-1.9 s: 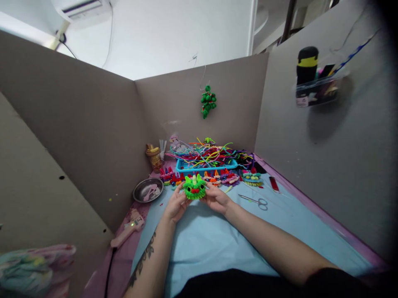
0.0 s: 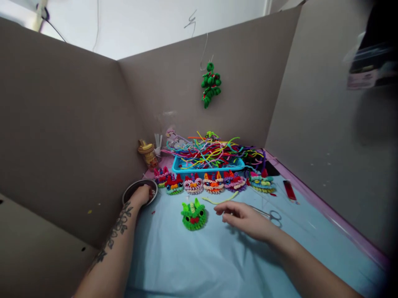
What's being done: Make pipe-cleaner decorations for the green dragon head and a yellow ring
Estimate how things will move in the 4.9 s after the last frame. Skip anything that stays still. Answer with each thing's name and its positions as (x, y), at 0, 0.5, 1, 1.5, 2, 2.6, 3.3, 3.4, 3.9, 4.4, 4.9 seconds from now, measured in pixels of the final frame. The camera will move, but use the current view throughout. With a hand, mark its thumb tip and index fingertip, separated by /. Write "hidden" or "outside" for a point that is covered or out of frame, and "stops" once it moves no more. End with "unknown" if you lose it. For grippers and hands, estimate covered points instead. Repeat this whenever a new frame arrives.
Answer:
left hand: (151, 197)/(152, 196) (144, 191)/(147, 190) (147, 191)/(149, 194) (148, 185)/(148, 191) (141, 191)/(142, 187) (140, 193)/(143, 186) (137, 180)/(136, 179) (137, 181)/(138, 182) (165, 195)/(168, 197) (160, 202)/(168, 207) (162, 202)/(170, 208)
right hand: (224, 218)/(215, 212) (222, 224)/(214, 220) (221, 217)/(216, 216) (190, 198)/(189, 200) (188, 200)/(190, 201) (185, 183)/(182, 188) (182, 181)/(175, 184) (179, 180)/(173, 184) (163, 198)/(161, 200) (146, 201)/(145, 205) (146, 202)/(145, 204)

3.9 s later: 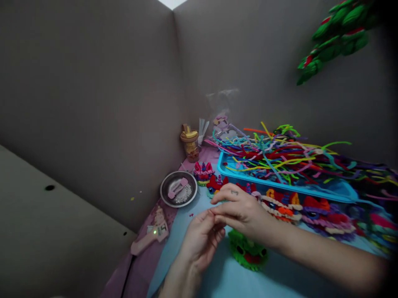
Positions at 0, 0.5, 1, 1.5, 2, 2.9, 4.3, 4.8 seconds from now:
left hand: (217, 211)/(218, 212) (209, 220)/(216, 225) (212, 220)/(220, 228) (214, 219)/(221, 227) (194, 209)/(196, 212) (195, 212)/(196, 212) outside outside
right hand: (215, 217)/(211, 218) (183, 197)/(182, 201) (182, 195)/(180, 196) (182, 198)/(183, 200) (181, 188)/(180, 190) (185, 197)/(184, 200) outside outside

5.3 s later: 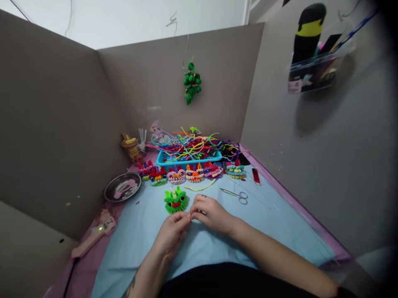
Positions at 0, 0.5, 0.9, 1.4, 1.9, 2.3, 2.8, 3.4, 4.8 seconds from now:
left hand: (193, 216)/(190, 222) (191, 212)/(188, 219) (190, 209)/(189, 218) (188, 213)/(188, 220) (186, 215)/(189, 217) (186, 213)/(188, 218) (184, 210)/(184, 222) (185, 219)/(189, 216) (186, 216)/(190, 220)

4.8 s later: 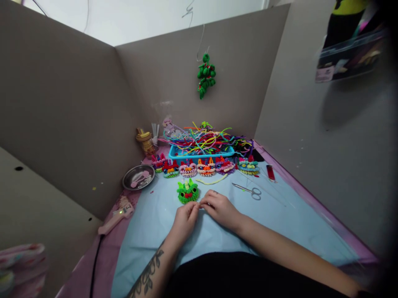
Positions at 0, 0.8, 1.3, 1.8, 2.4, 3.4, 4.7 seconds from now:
thin silver wire: hidden hidden hidden hidden hidden (243, 170) (193, 188)
left hand: (199, 205)/(203, 210) (199, 208)/(204, 206) (200, 208)/(204, 208) (200, 206)/(203, 214) (199, 205)/(202, 211) (187, 198)/(185, 204) (188, 202)/(186, 203)
right hand: (203, 205)/(199, 207) (206, 205)/(202, 208) (205, 206)/(203, 210) (205, 206)/(202, 209) (203, 206)/(200, 209) (246, 171)/(245, 174) (195, 194)/(201, 198)

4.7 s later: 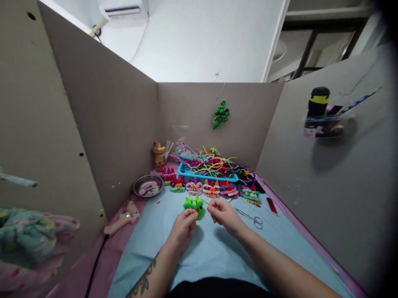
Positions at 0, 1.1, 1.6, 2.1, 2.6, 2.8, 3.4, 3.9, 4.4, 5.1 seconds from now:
thin silver wire: (205, 201) (206, 217) (204, 222) (224, 199) (206, 210) (207, 214) stops
left hand: (199, 213)/(195, 215) (206, 217)/(205, 220) (200, 213)/(199, 217) (198, 210)/(196, 212) (202, 204)/(200, 207) (202, 205)/(200, 208) (204, 207)/(202, 209) stops
right hand: (207, 206)/(211, 212) (208, 220)/(208, 219) (205, 225)/(206, 228) (225, 204)/(225, 207) (210, 215)/(210, 217) (211, 218)/(212, 220) (212, 218)/(213, 221) (213, 219)/(213, 222) stops

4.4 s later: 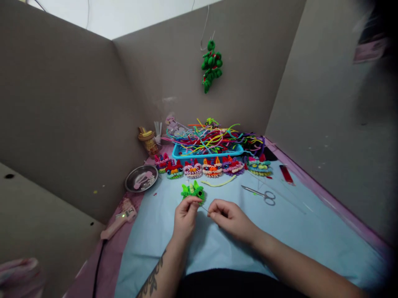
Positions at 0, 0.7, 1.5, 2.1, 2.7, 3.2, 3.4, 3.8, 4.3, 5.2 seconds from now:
thin silver wire: (205, 209) (205, 209) (204, 208) (204, 210) (202, 218) (201, 213) (202, 214) (202, 216) (204, 214) (205, 208)
left hand: (197, 202)/(199, 201) (196, 202)/(199, 201) (199, 203)/(199, 204) (199, 209)/(195, 209) (200, 216)/(199, 216) (197, 209)/(196, 207) (199, 211)/(196, 209) (199, 212)/(198, 211) (203, 212)/(203, 208) (182, 208)/(182, 203)
right hand: (210, 214)/(212, 218) (210, 215)/(213, 219) (211, 213)/(210, 217) (212, 216)/(206, 219) (207, 226)/(206, 229) (209, 218)/(205, 221) (209, 219)/(205, 222) (207, 220)/(205, 224) (208, 218)/(207, 219) (208, 213)/(208, 215)

